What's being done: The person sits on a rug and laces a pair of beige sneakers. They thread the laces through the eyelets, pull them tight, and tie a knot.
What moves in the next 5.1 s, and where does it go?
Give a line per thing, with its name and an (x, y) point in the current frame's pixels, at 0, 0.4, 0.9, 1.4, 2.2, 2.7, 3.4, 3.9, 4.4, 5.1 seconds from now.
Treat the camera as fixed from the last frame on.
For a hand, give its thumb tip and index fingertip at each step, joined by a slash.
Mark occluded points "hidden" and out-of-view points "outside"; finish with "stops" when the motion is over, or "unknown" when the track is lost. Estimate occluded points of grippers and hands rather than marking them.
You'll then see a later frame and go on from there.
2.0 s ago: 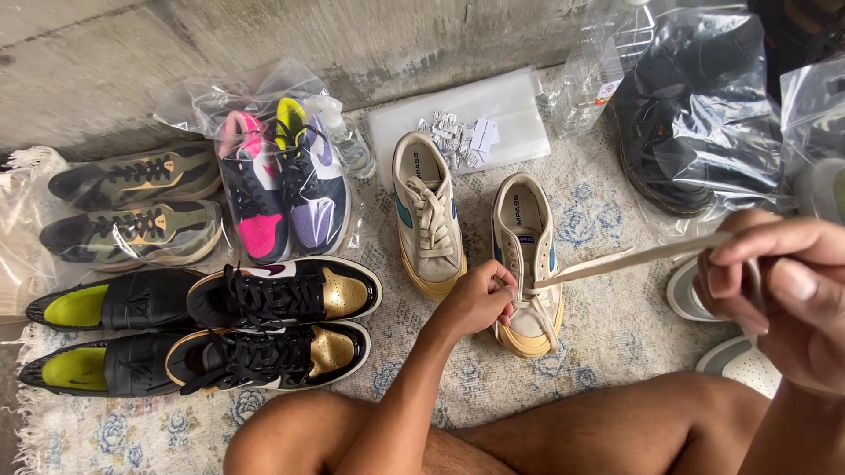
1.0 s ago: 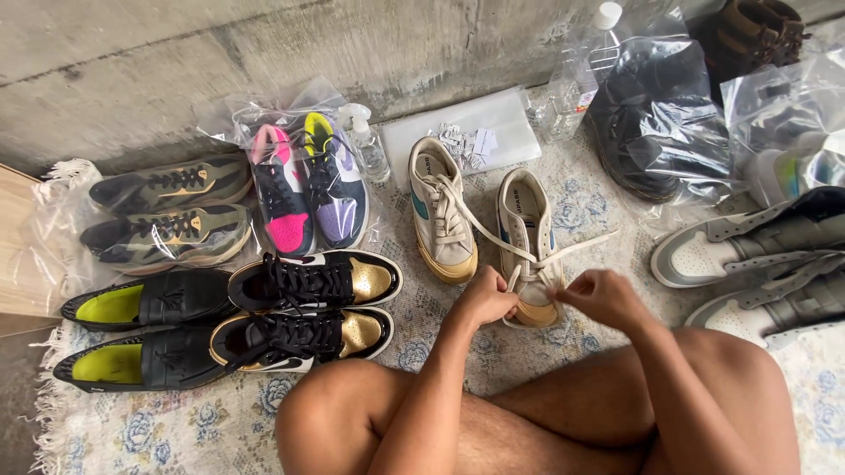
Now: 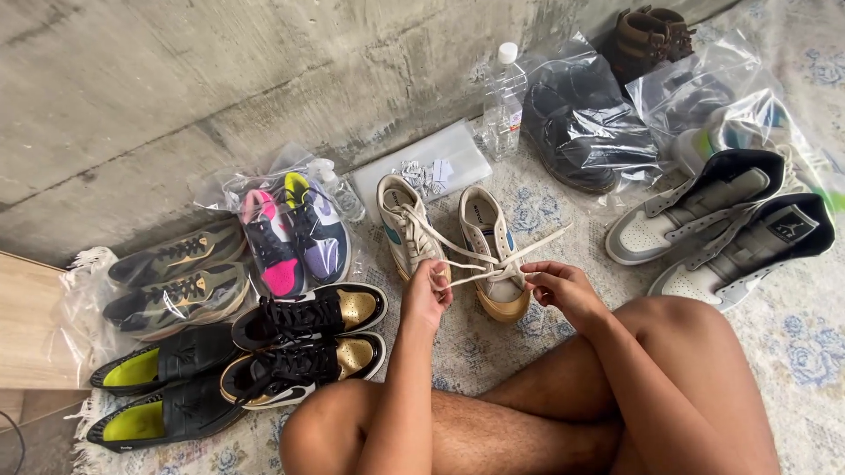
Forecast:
left hand: (437, 260)/(442, 266) (435, 260)/(404, 260) (484, 277)/(476, 272) (486, 271)/(481, 273) (447, 281)/(445, 283) (484, 272)/(479, 274) (431, 281)/(428, 283) (490, 288)/(483, 279) (481, 267)/(477, 285) (458, 246)/(455, 269)
right hand: (530, 279)/(525, 269) (527, 272)/(523, 267) (512, 267)/(503, 252) (505, 264)/(505, 260) (504, 268)/(506, 257) (504, 268)/(512, 251) (504, 268)/(511, 254) (504, 279)/(503, 264) (500, 284)/(503, 270) (562, 242)/(546, 276)

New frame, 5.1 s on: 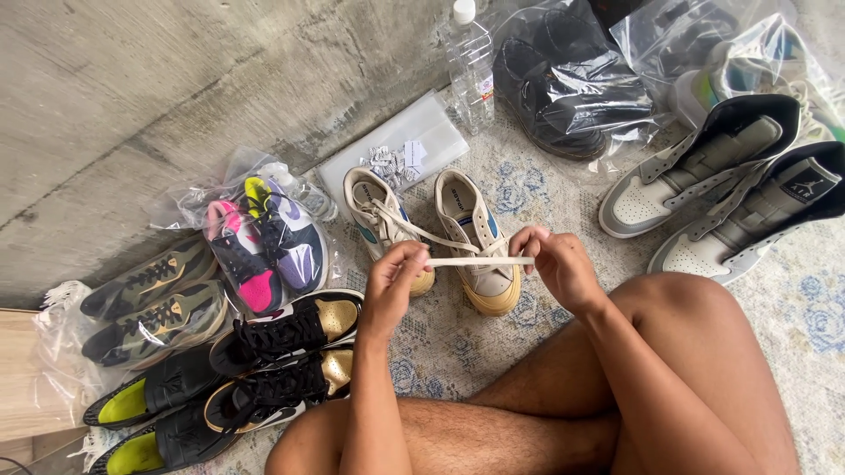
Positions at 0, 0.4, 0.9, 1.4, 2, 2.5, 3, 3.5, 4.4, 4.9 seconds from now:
cream flat shoelace: (481, 260) (490, 266) (492, 254) (460, 262) (464, 254) (456, 258) (461, 260) (463, 261) (493, 277) (481, 267)
left hand: (423, 254)/(424, 278) (453, 291)/(433, 290) (443, 272)/(436, 268) (491, 299)/(487, 295) (478, 258)/(486, 263) (416, 245)/(426, 245) (378, 245)/(389, 241) (457, 252)/(463, 260) (471, 270)/(476, 281) (456, 264)/(463, 272)
right hand: (542, 232)/(528, 271) (557, 228)/(553, 263) (563, 225)/(562, 260) (465, 245)/(466, 259) (487, 264)/(477, 251) (483, 281)/(478, 273) (502, 242)/(512, 280) (471, 281)/(468, 280) (553, 342)/(565, 337) (509, 325)/(516, 328)

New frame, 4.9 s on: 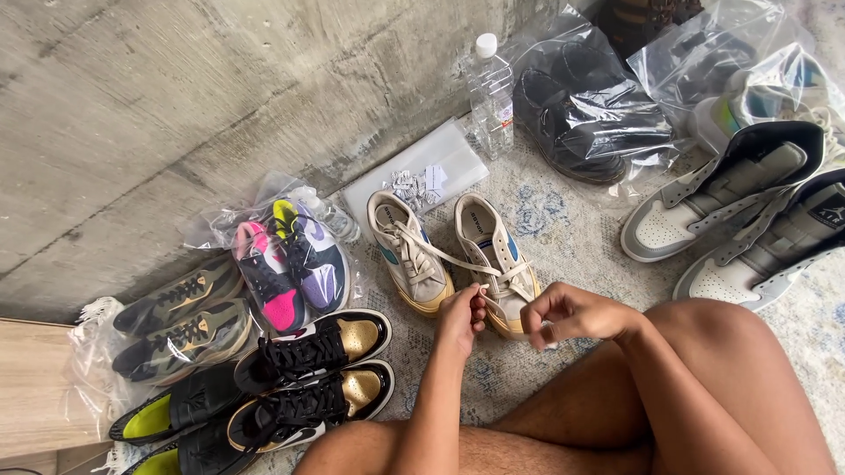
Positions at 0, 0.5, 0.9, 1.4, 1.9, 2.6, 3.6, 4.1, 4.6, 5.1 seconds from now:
cream flat shoelace: (502, 288) (504, 288) (487, 278) (484, 283) (473, 288) (488, 276) (475, 283) (510, 273) (473, 273) (457, 302)
left hand: (476, 285)/(483, 292) (487, 277)/(483, 290) (486, 287)/(482, 292) (469, 298)/(468, 301) (434, 311)/(435, 315) (488, 289)/(483, 286) (455, 276)/(449, 271) (441, 272)/(428, 246) (485, 285)/(464, 251) (436, 279)/(419, 259)
right hand: (533, 346)/(540, 350) (546, 306)/(559, 304) (497, 292)/(503, 283) (495, 292)/(503, 289) (498, 294)/(503, 292) (505, 284)/(503, 277) (502, 283)/(501, 276) (465, 338)/(451, 288) (459, 304)/(466, 310) (477, 336)/(479, 342)

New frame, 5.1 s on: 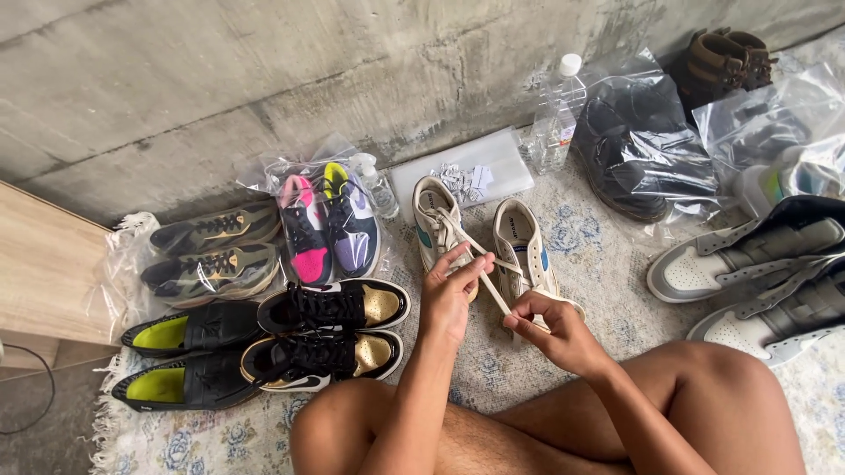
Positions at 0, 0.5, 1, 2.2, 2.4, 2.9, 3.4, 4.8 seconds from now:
cream flat shoelace: (496, 290) (473, 284) (451, 278) (463, 280) (477, 283) (507, 265) (517, 274) (527, 283)
left hand: (483, 263)/(467, 243) (395, 240)/(377, 225) (307, 243)/(291, 229) (334, 245)/(324, 234) (369, 254)/(355, 240) (541, 295)/(537, 275) (510, 276)/(506, 278) (510, 282)/(507, 293)
right hand: (509, 325)/(508, 331) (547, 328)/(543, 334) (579, 312)/(577, 313) (545, 289)/(550, 294) (541, 294)/(544, 298) (540, 290)/(538, 292) (531, 282)/(533, 282) (546, 276)/(544, 304)

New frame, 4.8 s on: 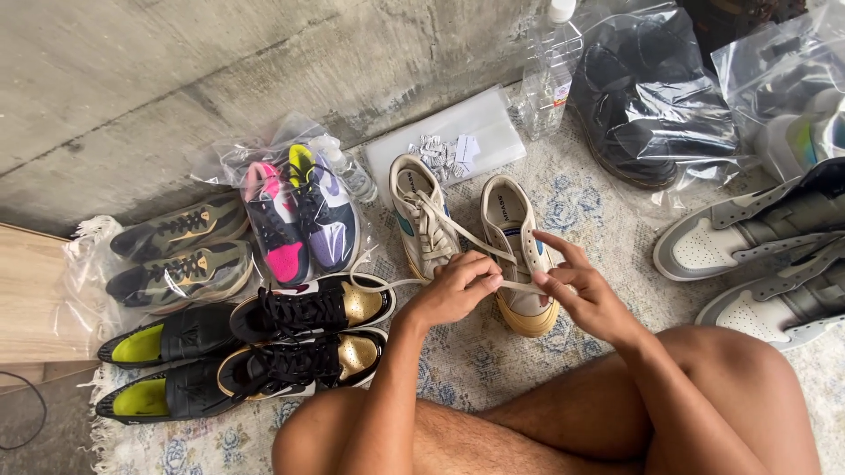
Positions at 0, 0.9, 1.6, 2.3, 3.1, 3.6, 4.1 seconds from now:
cream flat shoelace: (515, 282) (524, 288) (528, 293) (518, 289) (504, 317) (517, 302) (543, 303)
left hand: (496, 282)/(494, 292) (475, 281)/(474, 292) (476, 283)/(474, 296) (436, 278)/(436, 292) (448, 282)/(448, 296) (513, 313)/(506, 319) (486, 299)/(492, 308)
right hand: (535, 277)/(534, 305) (599, 256)/(596, 321) (605, 262)/(600, 322) (607, 256)/(614, 316) (579, 261)/(569, 288) (525, 320)/(524, 339) (635, 302)/(635, 315)

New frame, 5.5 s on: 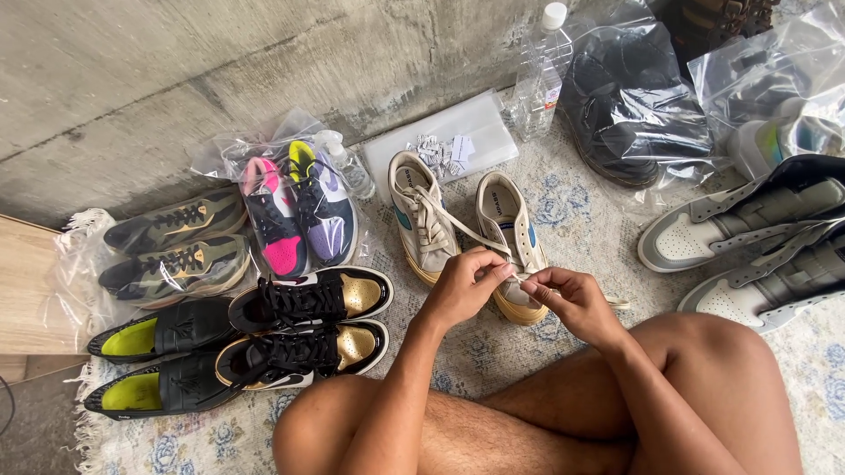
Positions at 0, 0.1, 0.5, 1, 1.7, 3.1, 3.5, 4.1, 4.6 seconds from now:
cream flat shoelace: (519, 274) (520, 275) (524, 275) (534, 273) (520, 269) (515, 268) (501, 262) (483, 283) (468, 268)
left hand: (511, 268)/(513, 274) (511, 265)/(510, 273) (511, 266)/(506, 270) (475, 247)/(475, 258) (512, 289)/(518, 256) (490, 280)/(485, 289) (449, 269)/(456, 277) (407, 324)/(413, 331) (357, 261)/(349, 260)
right hand: (527, 287)/(523, 293) (528, 284)/(523, 291) (534, 283)/(532, 292) (576, 262)/(578, 264) (531, 279)/(544, 284) (537, 263)/(545, 273) (535, 263)/(544, 268) (532, 267)/(535, 260) (536, 265)/(540, 257)

